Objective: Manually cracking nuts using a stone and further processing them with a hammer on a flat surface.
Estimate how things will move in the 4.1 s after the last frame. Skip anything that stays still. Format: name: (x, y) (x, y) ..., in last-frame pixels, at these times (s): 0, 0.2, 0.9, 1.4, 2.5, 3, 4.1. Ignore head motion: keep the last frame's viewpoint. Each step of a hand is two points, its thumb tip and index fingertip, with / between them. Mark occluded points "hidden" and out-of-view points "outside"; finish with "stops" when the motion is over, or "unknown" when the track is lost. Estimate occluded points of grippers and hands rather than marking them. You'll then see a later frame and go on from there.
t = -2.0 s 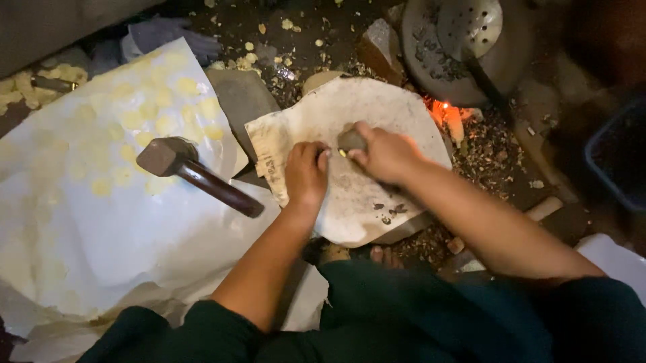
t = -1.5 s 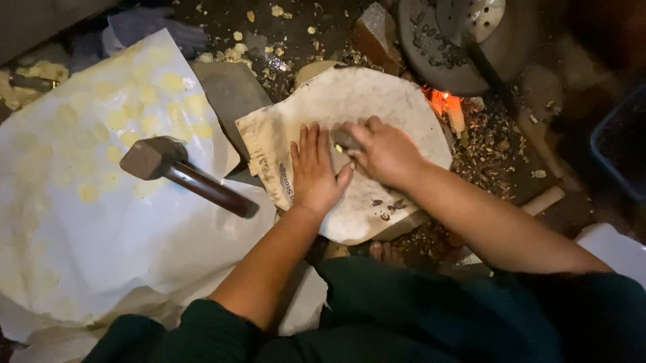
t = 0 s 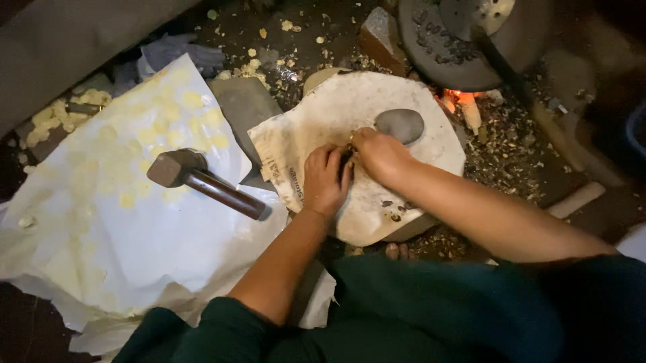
square-headed hammer with dark handle: (200, 179) (200, 179) (200, 179) (200, 179) (186, 190) (179, 184) (111, 186)
handful of pale yellow nut kernels: hidden hidden (338, 158) (179, 250) (69, 246) (103, 228) (89, 237)
left hand: (353, 164)/(346, 148) (353, 160)/(346, 151) (332, 141)/(340, 144) (195, 250)/(201, 245) (65, 237)/(68, 236) (111, 225)/(107, 222) (105, 238)/(88, 235)
right hand: (360, 155)/(359, 147) (362, 153)/(360, 142) (363, 138)/(351, 123) (310, 173)/(303, 156) (177, 213)/(190, 192) (174, 206)/(182, 183) (112, 217)/(128, 195)

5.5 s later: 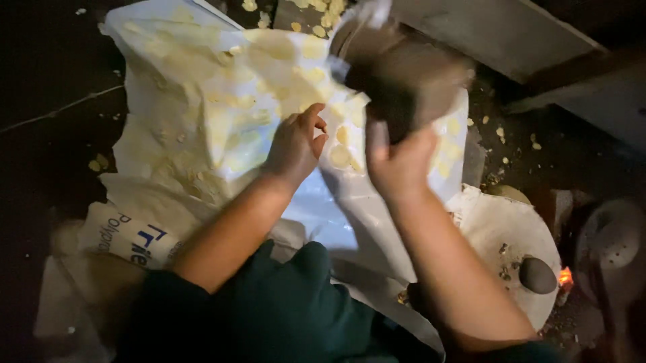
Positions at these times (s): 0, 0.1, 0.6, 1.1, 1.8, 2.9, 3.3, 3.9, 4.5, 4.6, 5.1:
square-headed hammer with dark handle: (399, 86) (340, 118) (346, 101) (369, 58) (323, 108) (441, 221) (520, 270) stops
long-handled perforated metal ladle: (609, 277) (609, 277) (609, 277) (609, 277) (609, 277) (609, 277) (609, 277) (609, 277) outside outside outside
white plastic sheet with yellow flattened chips: (283, 126) (283, 126) (283, 126) (283, 126) (283, 126) (346, 117) (370, 127) (544, 201) stops
handful of pale yellow nut kernels: (319, 130) (316, 131) (299, 137) (307, 132) hidden hidden hidden hidden hidden hidden hidden
left hand: (317, 132)/(316, 108) (302, 128)/(302, 114) (303, 142)/(301, 131) (309, 136)/(303, 130) (288, 137)/(279, 116) (361, 1)/outside (420, 119)/(412, 84) (553, 296)/(555, 281) (508, 324)/(517, 312) (501, 324)/(512, 310) (501, 334)/(519, 324)
right hand: (372, 118)/(384, 119) (345, 142)/(364, 138) (344, 128)/(364, 119) (344, 104)/(369, 91) (327, 135)/(345, 121) (401, 242)/(417, 233) (439, 279)/(450, 265) outside outside outside outside

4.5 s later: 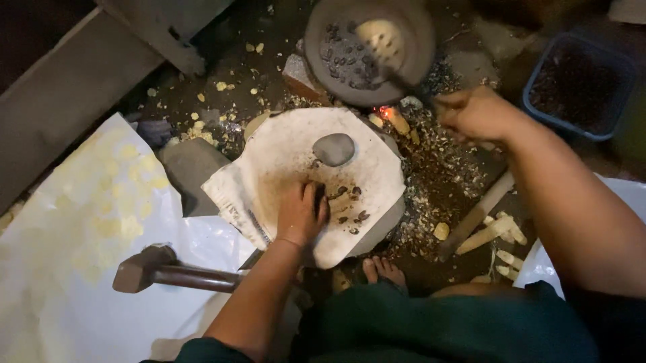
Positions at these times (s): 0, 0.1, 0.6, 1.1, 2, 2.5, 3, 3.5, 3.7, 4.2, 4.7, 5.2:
long-handled perforated metal ladle: (402, 81) (389, 90) (420, 54) (429, 71) (415, 71) (386, 95) (392, 88) (386, 93) (392, 86) (395, 105) (379, 99) (384, 89)
left hand: (326, 200)/(316, 187) (327, 203)/(317, 189) (324, 218)/(326, 191) (404, 310)/(397, 298) (354, 208)/(354, 196) (324, 206)/(298, 170) (321, 206)/(296, 170) stops
right hand: (439, 119)/(442, 108) (426, 118)/(430, 108) (456, 125)/(453, 92) (461, 133)/(458, 110) (451, 109)/(465, 109) (425, 128)/(422, 123) (424, 115)/(425, 106) (428, 119)/(427, 104) (439, 120)/(437, 104) (448, 134)/(442, 122) (424, 128)/(423, 115) (426, 124)/(425, 109)

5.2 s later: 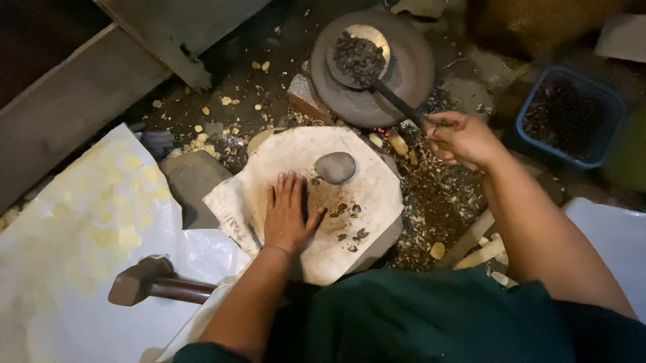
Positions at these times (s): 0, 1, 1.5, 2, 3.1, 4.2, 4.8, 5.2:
round grey stone: (334, 167) (334, 167) (334, 167) (334, 167) (334, 167) (352, 214) (352, 209) (324, 184)
long-handled perforated metal ladle: (392, 98) (394, 102) (392, 100) (403, 108) (412, 111) stops
handful of roasted nuts with yellow kernels: hidden hidden hidden hidden hidden (330, 192) (317, 192) (316, 196)
left hand: (326, 210)/(302, 178) (325, 210)/(302, 178) (325, 210)/(303, 178) (335, 210)/(310, 176) (295, 157)/(312, 145) (332, 201)/(330, 190) (313, 205)/(316, 191) (315, 205)/(311, 191)
right hand: (431, 132)/(429, 118) (441, 135)/(434, 120) (443, 131)/(437, 116) (469, 144)/(465, 128) (350, 120)/(338, 111) (359, 226)/(347, 202) (356, 220)/(349, 199) (330, 196)/(321, 171)

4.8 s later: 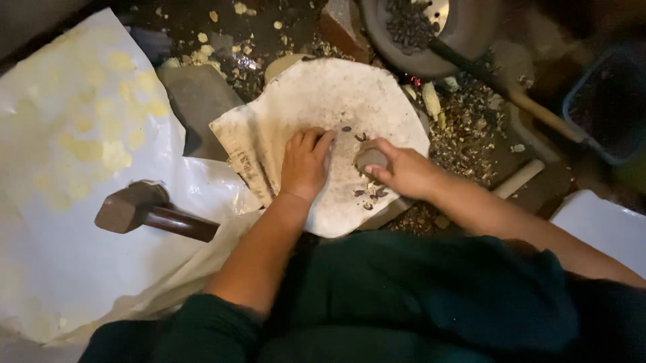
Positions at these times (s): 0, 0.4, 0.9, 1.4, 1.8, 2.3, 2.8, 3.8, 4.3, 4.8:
round grey stone: (371, 160) (349, 127) (355, 119) (349, 140) (358, 128) (334, 136) (342, 138) (325, 125) (345, 89) (345, 89)
handful of roasted nuts with yellow kernels: (333, 135) (331, 138) (329, 141) (328, 146) (320, 140) (314, 146) (322, 137) (321, 137) (321, 137) (332, 139)
left hand: (329, 147)/(336, 133) (331, 149)/(331, 131) (330, 147)/(328, 138) (332, 153)/(329, 136) (325, 146)/(320, 139) (316, 153)/(316, 140) (324, 142)/(316, 135) (332, 155)/(304, 122) (350, 212)/(345, 201) (326, 144)/(328, 135)
right hand: (372, 173)/(368, 150) (352, 141)/(348, 112) (356, 130)/(354, 108) (356, 145)/(352, 116) (353, 138)/(358, 115) (337, 147)/(332, 121) (344, 148)/(340, 121) (332, 135)/(324, 108) (365, 184)/(362, 177) (378, 173)/(370, 159)

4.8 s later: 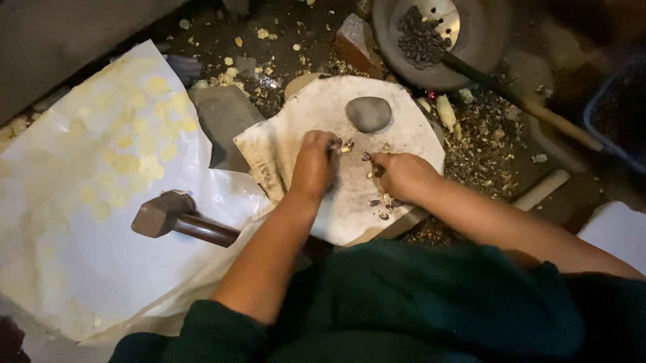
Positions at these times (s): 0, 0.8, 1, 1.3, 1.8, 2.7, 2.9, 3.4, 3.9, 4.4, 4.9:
square-headed hammer with dark handle: (180, 220) (180, 220) (180, 220) (180, 220) (160, 212) (105, 193) (119, 212) (101, 217) (98, 221) (102, 225) (103, 234)
handful of roasted nuts with yellow kernels: (341, 147) (323, 159) (284, 131) (110, 193) (132, 224) (113, 232) (108, 237) (107, 241) (105, 244) (102, 246) hidden
left hand: (335, 152)/(337, 143) (317, 141)/(324, 146) (276, 115)/(284, 121) (93, 175)/(109, 181) (124, 231)/(115, 226) (103, 242)/(93, 237) (99, 249)/(89, 247) (112, 236)/(106, 234) (98, 253)/(80, 252) (88, 260)/(79, 259) (84, 266)/(73, 261)
right hand: (386, 179)/(378, 166) (329, 164)/(321, 142) (325, 156)/(319, 135) (223, 227)/(222, 206) (173, 225)/(187, 201) (126, 211)/(143, 185) (139, 221)/(151, 200) (130, 225)/(137, 207) (121, 228)/(131, 205) (125, 233)/(135, 209) (128, 241)/(131, 215)

